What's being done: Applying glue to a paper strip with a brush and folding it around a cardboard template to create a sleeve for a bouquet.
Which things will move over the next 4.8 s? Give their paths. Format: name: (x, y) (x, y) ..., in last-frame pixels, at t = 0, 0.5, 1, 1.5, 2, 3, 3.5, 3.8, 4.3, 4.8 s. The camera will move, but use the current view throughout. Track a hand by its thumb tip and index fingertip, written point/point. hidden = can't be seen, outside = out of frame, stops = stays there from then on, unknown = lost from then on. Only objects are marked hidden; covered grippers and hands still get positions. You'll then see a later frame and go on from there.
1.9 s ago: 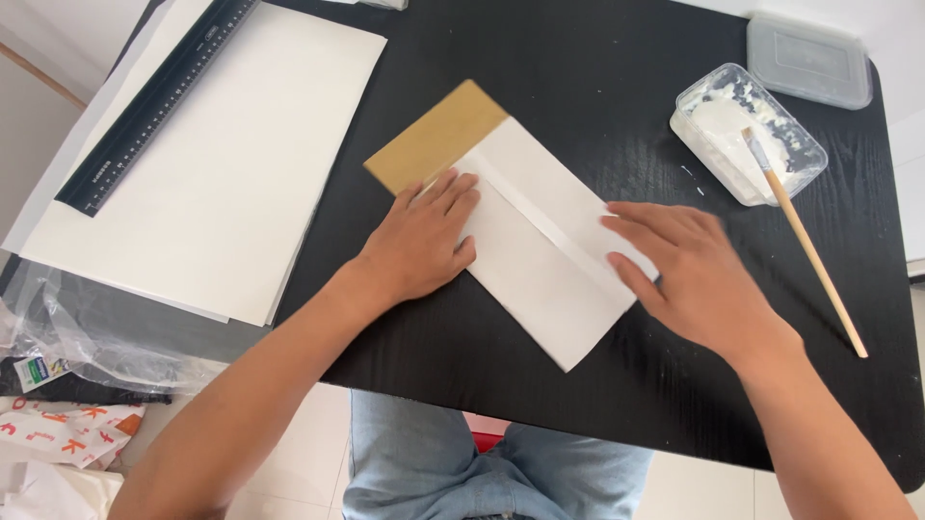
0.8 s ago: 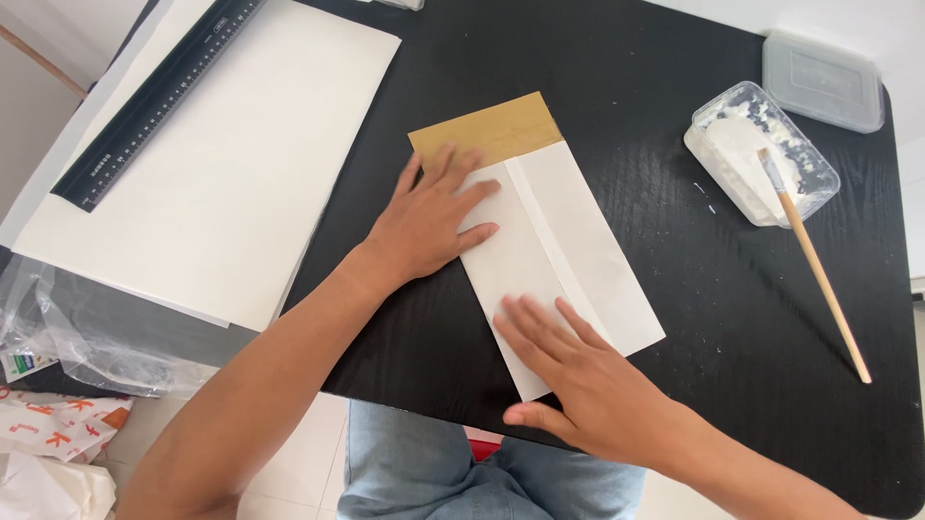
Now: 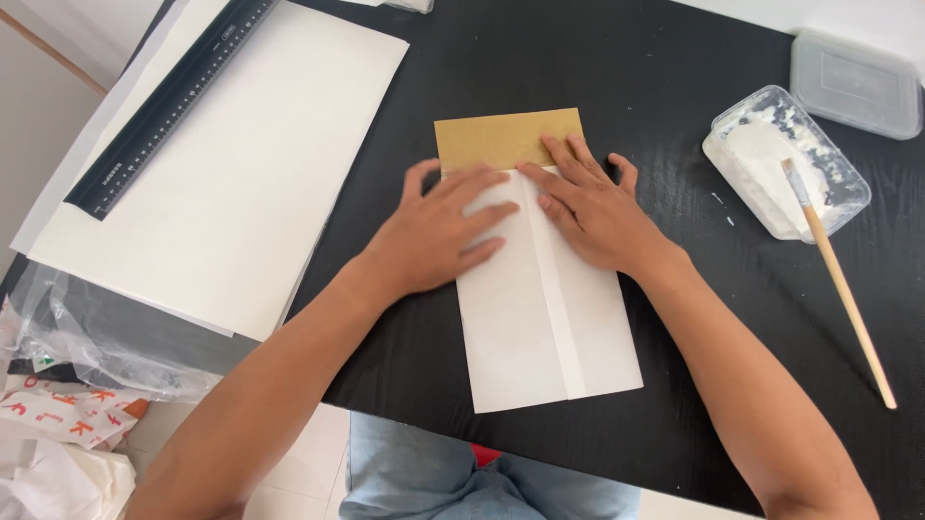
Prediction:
left hand: (501, 245)/(511, 210) (519, 295)/(530, 273) (521, 292)/(529, 274) (526, 308)/(536, 286) (532, 320)/(532, 307) (538, 397)/(543, 381) (457, 329)/(479, 279) (449, 425)/(475, 375) (498, 269)/(523, 241) (520, 237)/(532, 193)
right hand: (539, 199)/(521, 167) (538, 198)/(522, 172) (543, 208)/(525, 183) (542, 208)/(525, 181) (543, 204)/(530, 177) (543, 202)/(531, 178) (540, 206)/(528, 179) (540, 206)/(529, 179) (543, 194)/(527, 160) (538, 302)/(577, 239)

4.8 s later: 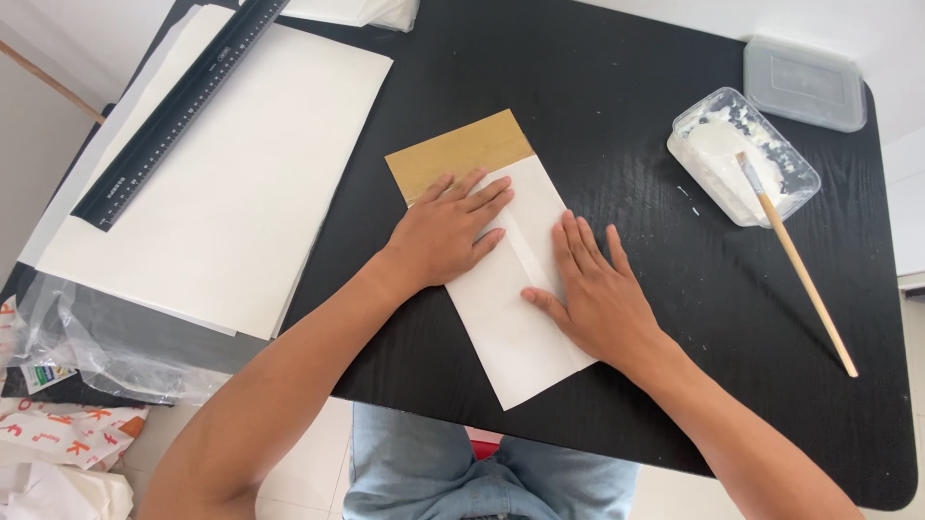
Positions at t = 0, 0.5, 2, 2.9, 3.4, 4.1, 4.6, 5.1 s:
white paper sleeve wrapped around brown cardboard template: (509, 251) (509, 251) (508, 251) (513, 251) (515, 248) (509, 229) stops
left hand: (502, 233)/(512, 192) (500, 232)/(510, 189) (469, 196)/(472, 167) (474, 196)/(478, 167) (472, 193)/(471, 165) (457, 186)/(454, 158) stops
right hand: (521, 291)/(555, 232) (571, 388)/(604, 307) (509, 335)/(517, 259) (506, 349)/(522, 271) (430, 397)/(440, 291) (489, 470)/(504, 394) (501, 263)/(547, 207) (548, 321)/(604, 258)

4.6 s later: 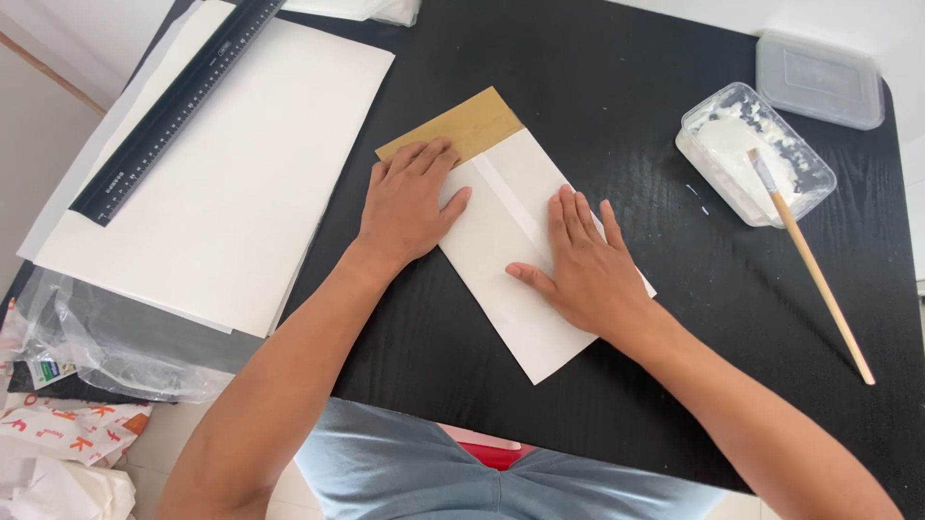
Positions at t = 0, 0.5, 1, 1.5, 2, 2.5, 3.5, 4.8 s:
white paper sleeve wrapped around brown cardboard template: (515, 230) (514, 228) (512, 229) (518, 229) (520, 223) (530, 194) (520, 185) (517, 185)
left hand: (466, 189)/(454, 157) (467, 188)/(455, 158) (461, 187)/(457, 156) (468, 188)/(459, 158) (473, 187)/(461, 156) (489, 145)/(485, 121) stops
right hand: (504, 263)/(553, 206) (553, 323)/(611, 260) (603, 335)/(676, 332) (438, 341)/(447, 252) (447, 441)/(470, 326) (553, 187)/(544, 153) (555, 171)/(560, 141) (527, 199)/(565, 158)

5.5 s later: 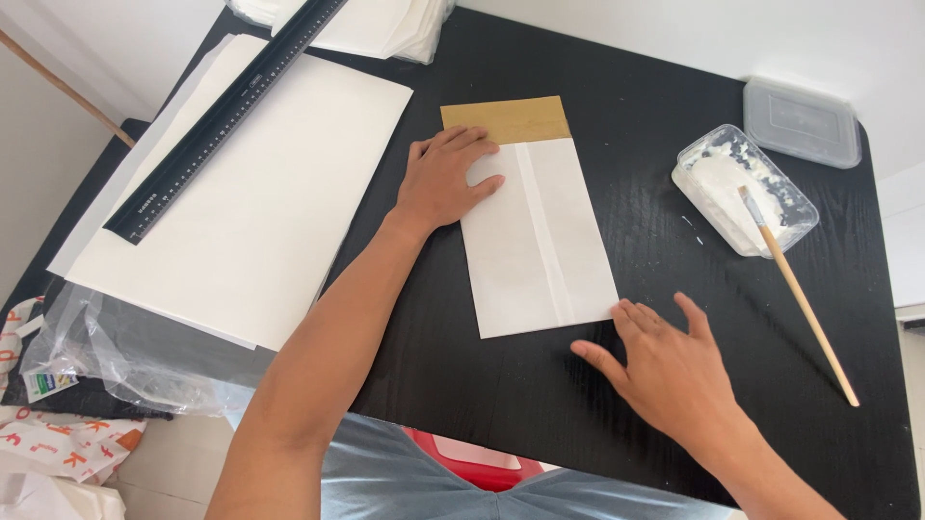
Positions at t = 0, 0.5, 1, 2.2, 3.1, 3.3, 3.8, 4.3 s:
right hand: (578, 354)/(618, 313) (439, 315)/(463, 240) (445, 405)/(464, 311) (470, 231)/(499, 181) (552, 390)/(541, 370) (551, 409)/(535, 370) (527, 419)/(507, 370) (518, 389)/(533, 324)

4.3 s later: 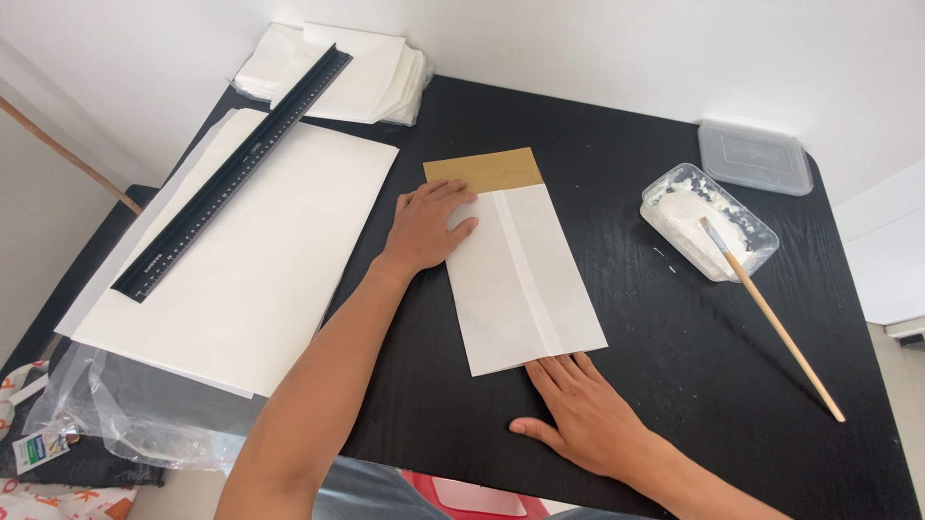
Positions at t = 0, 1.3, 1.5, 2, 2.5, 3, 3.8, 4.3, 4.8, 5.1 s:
left hand: (472, 218)/(473, 199) (534, 290)/(534, 254) (531, 289)/(535, 253) (490, 246)/(496, 228) (470, 263)/(480, 252) (442, 252)/(449, 225) (486, 269)/(473, 280) (522, 311)/(525, 289) (526, 333)/(530, 303) (509, 288)/(502, 279)
right hand: (506, 425)/(519, 359) (497, 410)/(505, 348) (499, 409)/(508, 353) (501, 402)/(506, 348) (498, 404)/(502, 344) (499, 407)/(502, 354) (490, 391)/(497, 326) (489, 389)/(499, 348) (499, 388)/(505, 349) (494, 388)/(500, 334)

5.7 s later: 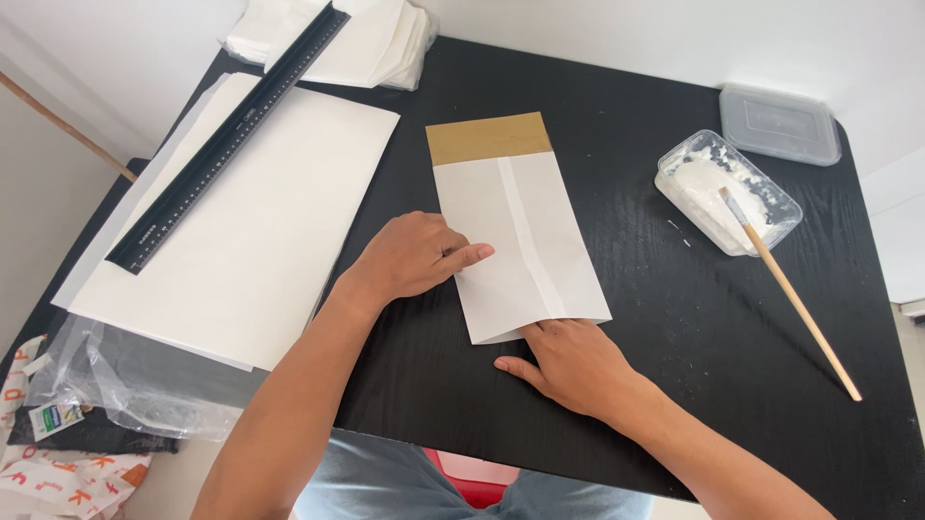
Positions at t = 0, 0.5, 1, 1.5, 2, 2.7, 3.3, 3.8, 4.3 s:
left hand: (490, 241)/(467, 263) (490, 237)/(482, 259) (470, 255)/(477, 255) (467, 252)/(473, 248) (463, 247)/(465, 235) (488, 243)/(487, 207) (527, 223)/(547, 205) (542, 203)/(548, 205) (514, 178)/(512, 185)
right hand: (488, 355)/(515, 325) (491, 355)/(505, 297) (488, 339)/(513, 289) (495, 326)/(511, 262) (588, 239)/(574, 224) (590, 241)/(570, 232) stops

